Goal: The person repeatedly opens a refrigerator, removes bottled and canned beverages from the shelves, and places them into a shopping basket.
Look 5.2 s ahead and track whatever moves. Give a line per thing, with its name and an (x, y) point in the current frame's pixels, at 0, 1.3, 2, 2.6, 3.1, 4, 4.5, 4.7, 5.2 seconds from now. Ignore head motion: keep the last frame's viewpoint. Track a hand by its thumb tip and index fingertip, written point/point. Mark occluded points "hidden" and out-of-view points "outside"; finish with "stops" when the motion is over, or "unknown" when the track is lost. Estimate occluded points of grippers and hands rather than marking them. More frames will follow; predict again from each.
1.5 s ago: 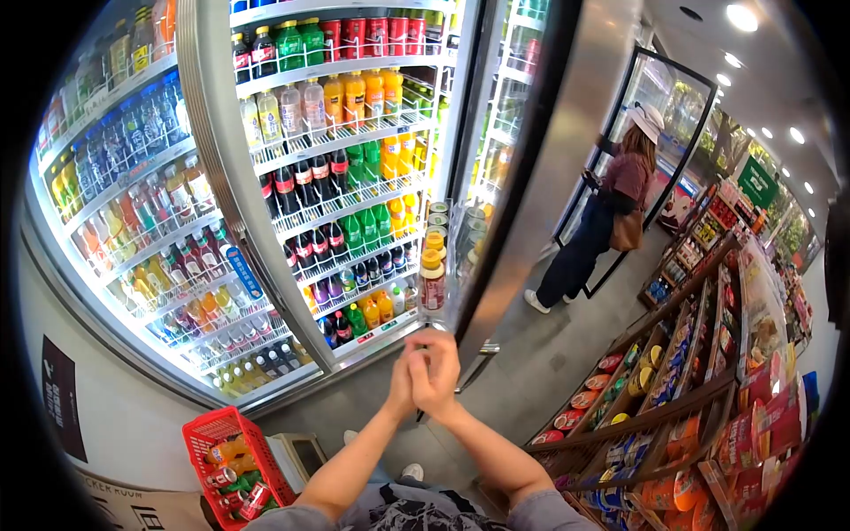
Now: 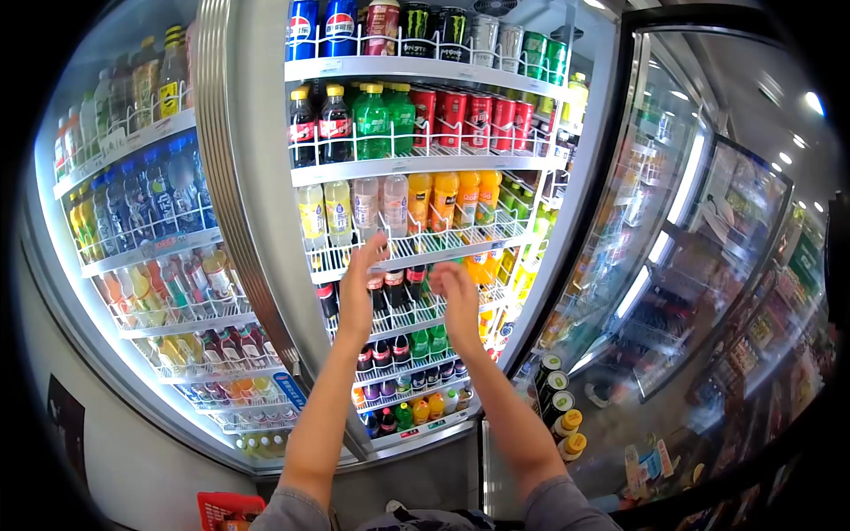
green Sprite bottle with yellow cap: (371, 123) (373, 117) (386, 129) (419, 202) (482, 330) (247, 461) (199, 440) (189, 435) (163, 445)
left hand: (358, 251)/(380, 234) (363, 143)/(360, 117) (388, 166)/(366, 131) (406, 237)/(410, 220) (463, 363)/(459, 335) (256, 490)/(242, 458) (209, 471)/(197, 446) (196, 464)/(186, 439) (174, 467)/(165, 452)
right hand: (446, 273)/(435, 269) (367, 120)/(390, 108) (395, 128)/(406, 116) (425, 239)/(431, 217) (483, 371)/(490, 332) (263, 494)/(256, 458) (215, 471)/(209, 439) (204, 465)/(199, 434) (177, 466)/(166, 441)

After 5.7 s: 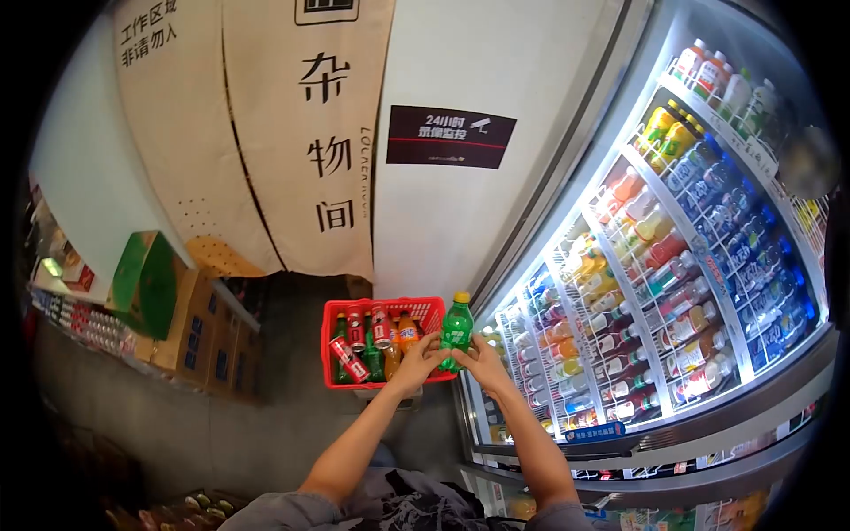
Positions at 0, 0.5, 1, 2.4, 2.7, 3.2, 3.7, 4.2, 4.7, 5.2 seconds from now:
green Sprite bottle with yellow cap: (456, 332) (428, 341) (388, 340) (373, 356) stops
left hand: (448, 351)/(445, 334) (423, 353)/(419, 339) (384, 353)/(383, 350) (370, 373)/(365, 363) (365, 375)/(364, 360) (446, 350)/(452, 335) (587, 384)/(596, 366) (618, 445)/(629, 436) (599, 446)/(610, 442) (561, 444)/(573, 443)
right hand: (454, 352)/(457, 335) (426, 357)/(428, 347) (388, 355)/(396, 345) (376, 363)/(385, 353) (386, 370)/(396, 357) (468, 352)/(471, 340) (614, 421)/(622, 406) (637, 483)/(639, 483) (629, 463)/(611, 468) (624, 464)/(613, 465)

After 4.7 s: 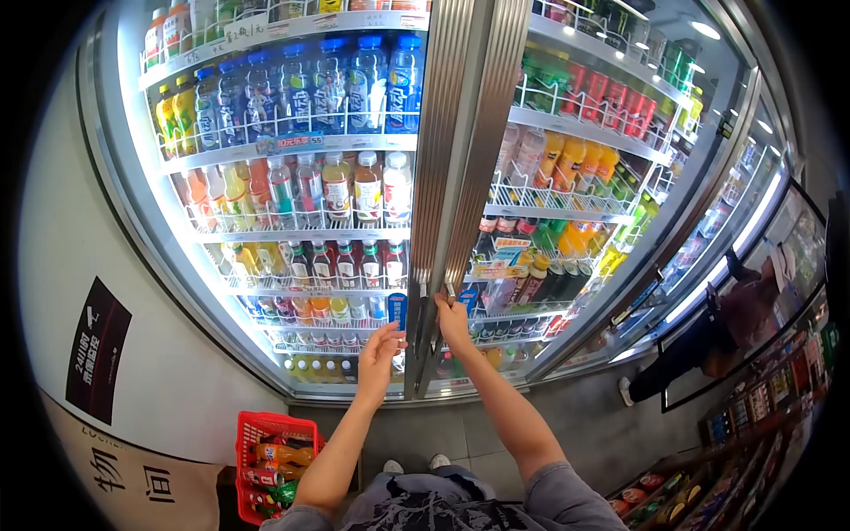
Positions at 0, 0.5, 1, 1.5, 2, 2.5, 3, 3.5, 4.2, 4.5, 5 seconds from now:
Coca-Cola bottle with yellow cap: hidden hidden hidden (503, 68) (503, 68) (503, 68) (503, 68) (503, 68) (519, 57) (548, 82) (588, 165)
glass refrigerator door: (558, 199) (567, 211) (601, 227) (665, 326) (740, 292) stops
left hand: (394, 341)/(397, 324) (374, 383)/(380, 367) (423, 390)/(425, 369) (519, 447)/(540, 438) (619, 483)/(633, 481) (575, 388)/(599, 373) (561, 173)/(551, 150) (525, 92)/(511, 73) (525, 96)/(499, 70) (553, 115)/(520, 81) (595, 197)/(581, 177)
right hand: (438, 296)/(437, 314) (438, 299)/(437, 308) (464, 371)/(463, 384) (558, 494)/(574, 488) (637, 493)/(652, 473) (636, 385)/(637, 367) (603, 209)/(592, 197) (565, 86)/(554, 78) (528, 45)/(530, 42) (573, 57)/(567, 59) (604, 191)/(596, 175)

